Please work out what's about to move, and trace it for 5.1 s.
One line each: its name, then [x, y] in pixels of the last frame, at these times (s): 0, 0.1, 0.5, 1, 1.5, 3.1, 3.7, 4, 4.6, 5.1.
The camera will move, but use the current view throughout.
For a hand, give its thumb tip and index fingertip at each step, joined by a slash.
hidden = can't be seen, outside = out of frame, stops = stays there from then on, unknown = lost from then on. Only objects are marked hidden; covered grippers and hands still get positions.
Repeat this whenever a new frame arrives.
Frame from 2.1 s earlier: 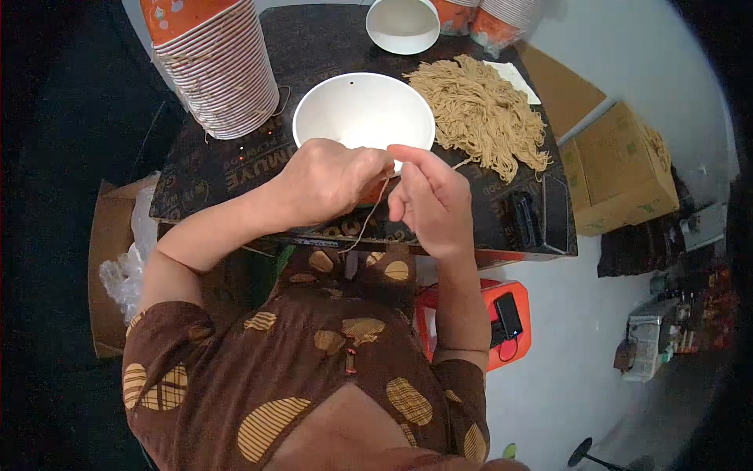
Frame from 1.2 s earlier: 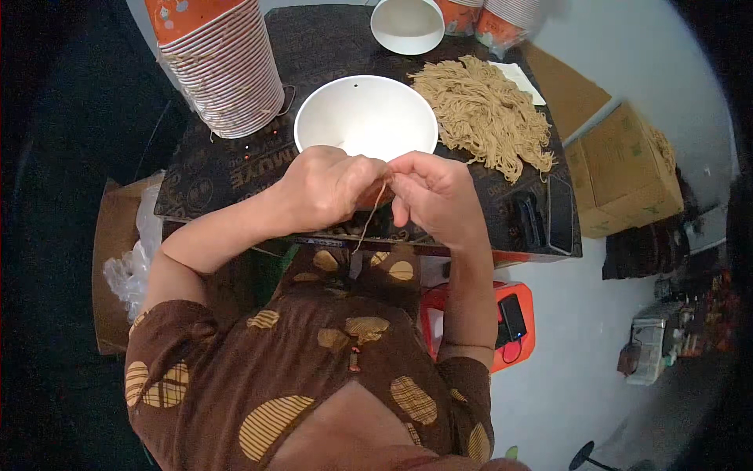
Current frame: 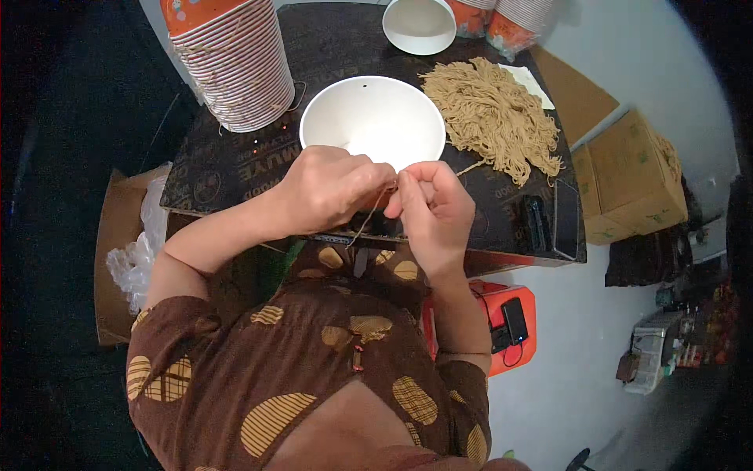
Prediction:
piece of tan twine: [379, 200] [379, 197] [379, 183] [391, 182] [393, 186] [420, 191] [420, 184] stops
left hand: [380, 192]/[388, 177] [380, 185]/[386, 171] [380, 159]/[376, 147] [375, 144]/[370, 136] [393, 162]/[390, 162] [405, 178]/[401, 176] [405, 176]/[401, 173] [402, 176]/[398, 172] [403, 183]/[397, 179] [407, 179]/[402, 178]
right hand: [400, 175]/[399, 177] [400, 181]/[400, 179] [396, 193]/[396, 191] [399, 200]/[402, 199] [401, 188]/[394, 190] [431, 191]/[427, 192] [426, 188]/[426, 189] [422, 191]/[426, 191] [426, 179]/[433, 176] [417, 186]/[422, 180]

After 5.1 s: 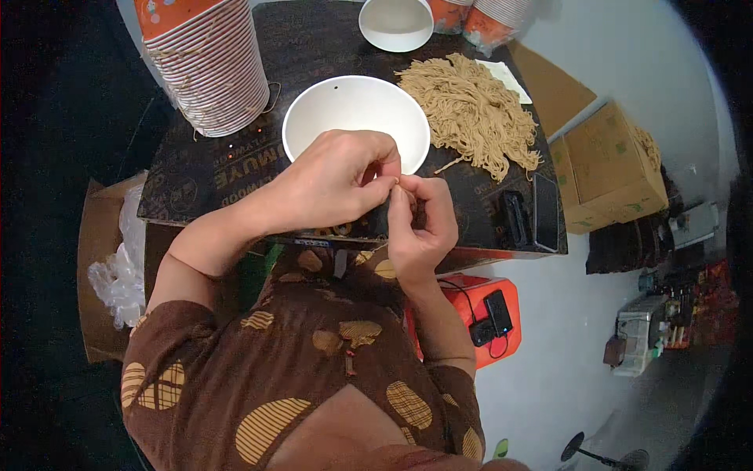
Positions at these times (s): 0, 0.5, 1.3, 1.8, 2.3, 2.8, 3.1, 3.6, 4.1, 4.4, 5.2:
orange and white paper bucket: [356, 121] [356, 121] [356, 121] [354, 136] [381, 138] [391, 144] [387, 149] [387, 149] [387, 149] [387, 149] [352, 148]
piece of tan twine: [398, 183] [392, 186] [389, 199] [400, 203] [476, 212] [425, 198] [433, 191] [431, 192] [431, 194] [432, 191] [420, 148]
left hand: [386, 181]/[382, 180] [383, 174]/[381, 170] [373, 172]/[368, 168] [289, 91]/[322, 83] [379, 201]/[377, 190] [369, 198]/[420, 167] [369, 222]/[371, 202] [377, 284]/[364, 282] [354, 277]/[344, 273] [329, 197]/[347, 186] [349, 203]/[337, 197]
right hand: [396, 188]/[401, 182] [403, 183]/[394, 183] [399, 214]/[396, 212] [418, 243]/[414, 238] [478, 295]/[476, 290] [438, 293]/[415, 244] [448, 265]/[422, 218] [407, 268]/[410, 253] [376, 273]/[380, 264] [398, 266]/[399, 266] [391, 230]/[393, 233]

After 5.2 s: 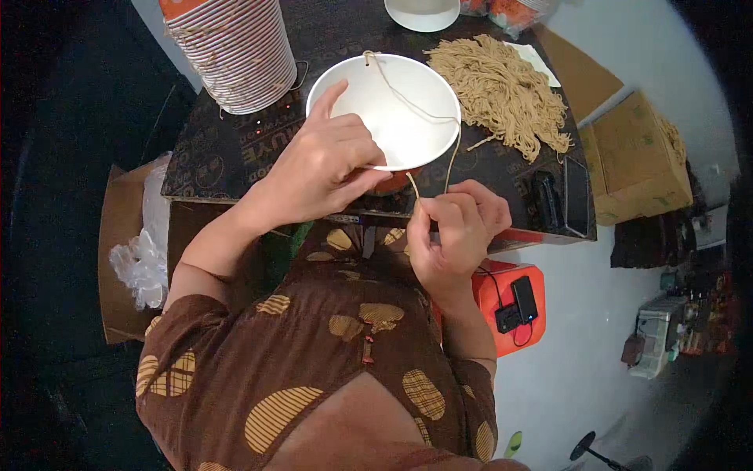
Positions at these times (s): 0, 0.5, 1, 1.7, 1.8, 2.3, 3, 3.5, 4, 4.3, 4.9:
piece of tan twine: [453, 121] [452, 122] [441, 126] [436, 125] [436, 130] [439, 144] [425, 125] [430, 137] [428, 128] [429, 129] [421, 147]
left hand: [382, 175]/[369, 169] [382, 180]/[372, 169] [394, 167]/[407, 160] [398, 155]/[385, 152] [396, 156]/[383, 153] [424, 160]/[396, 160] [429, 167]/[420, 169] [428, 171]/[421, 167] [428, 166]/[418, 157] [428, 165]/[419, 155] [416, 158]/[414, 144]
right hand: [423, 205]/[426, 206] [419, 199]/[423, 200] [417, 186]/[421, 186] [415, 193]/[420, 187] [420, 196]/[425, 189] [432, 176]/[442, 172] [438, 123]/[441, 107] [445, 170]/[446, 148] [434, 169]/[443, 160] [426, 176]/[436, 168] [433, 160]/[433, 152]

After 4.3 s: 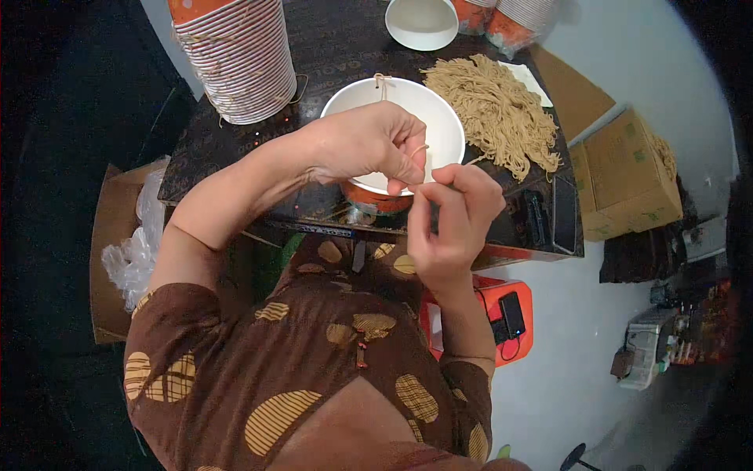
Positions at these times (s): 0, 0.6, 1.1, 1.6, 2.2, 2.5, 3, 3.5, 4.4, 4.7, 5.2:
piece of tan twine: [422, 150] [414, 166] [412, 164] [409, 161] [404, 147] [405, 149] [407, 144] [398, 138] stops
left hand: [420, 184]/[412, 174] [409, 176]/[407, 164] [405, 179]/[403, 167] [402, 165]/[398, 162] [406, 140]/[395, 143] [409, 143]/[397, 145] [410, 139]/[397, 140] [390, 160]/[385, 156] [374, 188]/[372, 182] [377, 188]/[372, 181] [389, 173]/[384, 169]
right hand: [418, 194]/[427, 187] [425, 179]/[426, 171] [420, 178]/[419, 164] [425, 189]/[429, 178] [417, 208]/[413, 199] [416, 203]/[428, 187] [408, 194]/[409, 190] [406, 178]/[410, 167] [404, 178]/[413, 171] [401, 182]/[404, 175] [399, 186]/[401, 179]

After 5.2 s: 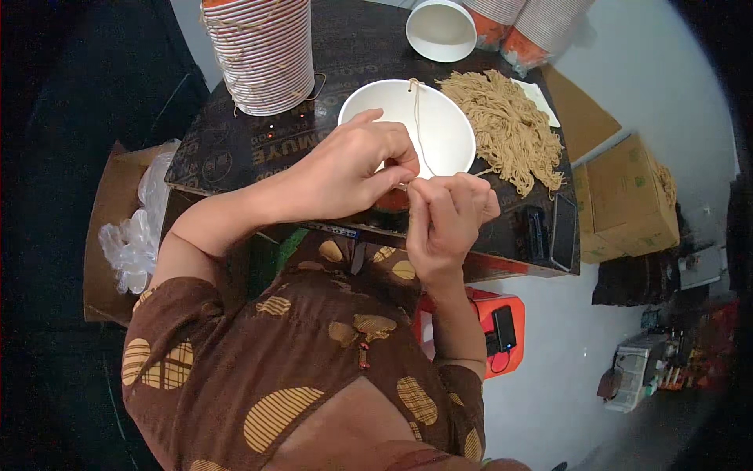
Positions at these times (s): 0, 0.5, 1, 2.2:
orange and white paper bucket: [407, 135] [404, 135] [404, 135] [393, 148]
left hand: [403, 177]/[399, 172] [391, 182]/[399, 174] [393, 186]/[390, 182] [350, 123]/[330, 122]
right hand: [411, 191]/[413, 184] [415, 186]/[418, 185] [422, 191]/[425, 184] [435, 203]/[437, 207]

